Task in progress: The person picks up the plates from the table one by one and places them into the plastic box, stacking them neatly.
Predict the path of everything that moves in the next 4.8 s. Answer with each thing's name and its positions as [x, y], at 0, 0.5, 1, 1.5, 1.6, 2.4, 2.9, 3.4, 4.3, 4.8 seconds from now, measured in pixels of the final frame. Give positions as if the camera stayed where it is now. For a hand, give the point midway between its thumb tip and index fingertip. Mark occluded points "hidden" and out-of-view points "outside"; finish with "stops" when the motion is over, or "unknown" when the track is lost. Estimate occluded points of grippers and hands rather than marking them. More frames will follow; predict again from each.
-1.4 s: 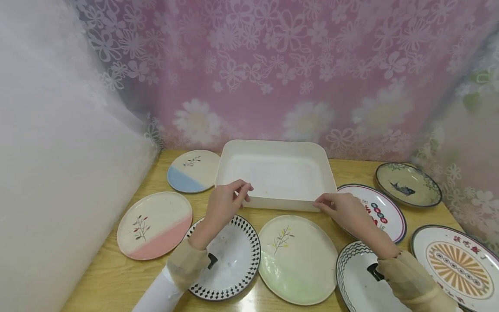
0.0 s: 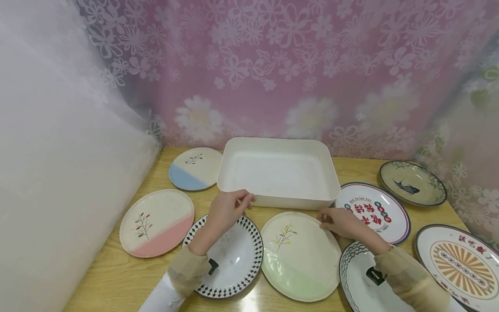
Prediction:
green and cream plate: [301, 256] [301, 252] [301, 250] [302, 246] [303, 246] [310, 243] [319, 225] [305, 210] [289, 211] [287, 177]
left hand: [259, 199] [259, 199] [260, 201] [260, 201] [260, 201] [262, 203] [264, 202] [269, 194] [256, 200] [255, 176]
right hand: [324, 224] [325, 219] [323, 221] [324, 214] [325, 213] [336, 208] [351, 196] [344, 189] [326, 191] [339, 173]

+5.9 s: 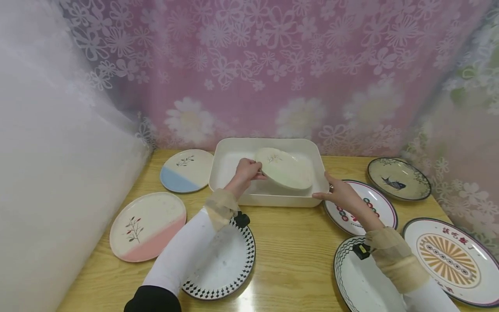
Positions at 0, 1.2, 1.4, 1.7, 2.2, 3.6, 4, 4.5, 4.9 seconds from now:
green and cream plate: [285, 168] [288, 175] [289, 176] stops
white plate with black wavy rim: [380, 277] [380, 277] [380, 277] [380, 277] [380, 277] [380, 277] [380, 277] [386, 286] [380, 286]
left hand: [268, 166] [266, 173] [266, 174] [265, 173] [265, 170] [270, 174] [273, 186] [274, 195] [274, 199]
right hand: [324, 182] [324, 183] [324, 183] [324, 183] [325, 183] [388, 239] [385, 243] [384, 244] [380, 246]

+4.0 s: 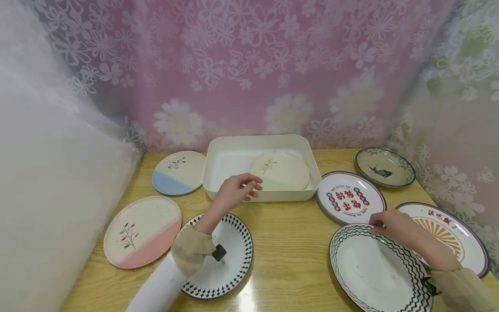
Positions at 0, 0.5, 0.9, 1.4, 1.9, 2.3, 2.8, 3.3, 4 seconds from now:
white plate with black wavy rim: [380, 270] [378, 270] [372, 271] [363, 270] [344, 258] [330, 229] [303, 207] [284, 214] [275, 217]
left hand: [265, 183] [266, 191] [266, 195] [267, 197] [267, 199] [267, 200] [270, 190] [256, 205] [248, 204]
right hand: [375, 230] [374, 231] [371, 234] [365, 229] [361, 218] [362, 200] [339, 193] [318, 200] [311, 204]

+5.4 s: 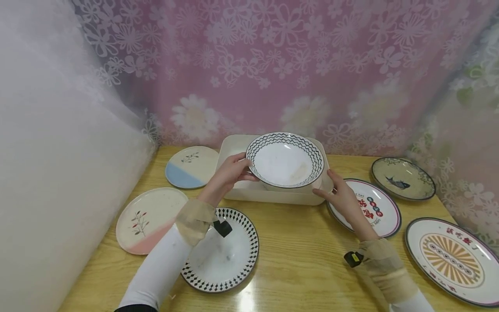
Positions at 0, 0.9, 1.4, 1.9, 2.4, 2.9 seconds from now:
white plate with black wavy rim: [285, 160] [291, 168] stops
left hand: [259, 158] [270, 161] [273, 163] [273, 174] [272, 173] [267, 164]

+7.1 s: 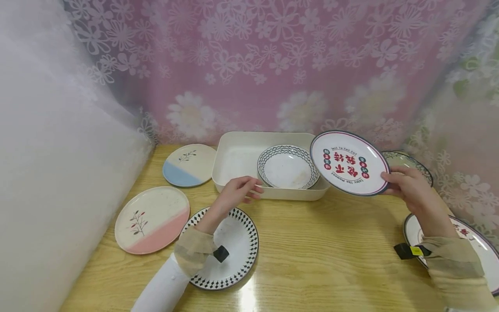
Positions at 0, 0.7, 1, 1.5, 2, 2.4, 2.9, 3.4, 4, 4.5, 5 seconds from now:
white plate with red Chinese characters: [350, 163] [292, 204] [288, 212] [284, 215] [282, 187] [282, 160] [285, 163] [285, 166] [284, 168] [289, 167] [288, 168]
left hand: [265, 182] [262, 186] [262, 195] [258, 195] [254, 177] [257, 159] [264, 159] [267, 162] [266, 165] [269, 173] [266, 168]
right hand: [380, 172] [326, 192] [321, 199] [317, 200] [328, 172] [325, 174] stops

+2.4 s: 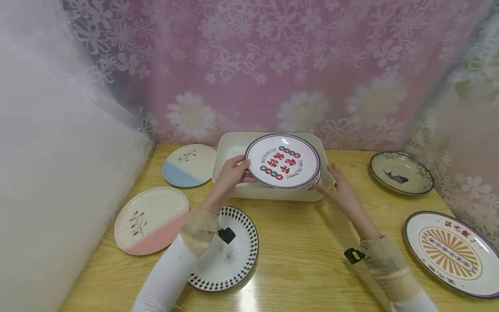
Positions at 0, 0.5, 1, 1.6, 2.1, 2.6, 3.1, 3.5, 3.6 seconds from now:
left hand: [257, 159] [264, 159] [267, 162] [266, 165] [269, 174] [266, 169] [263, 167] [259, 169] [259, 171]

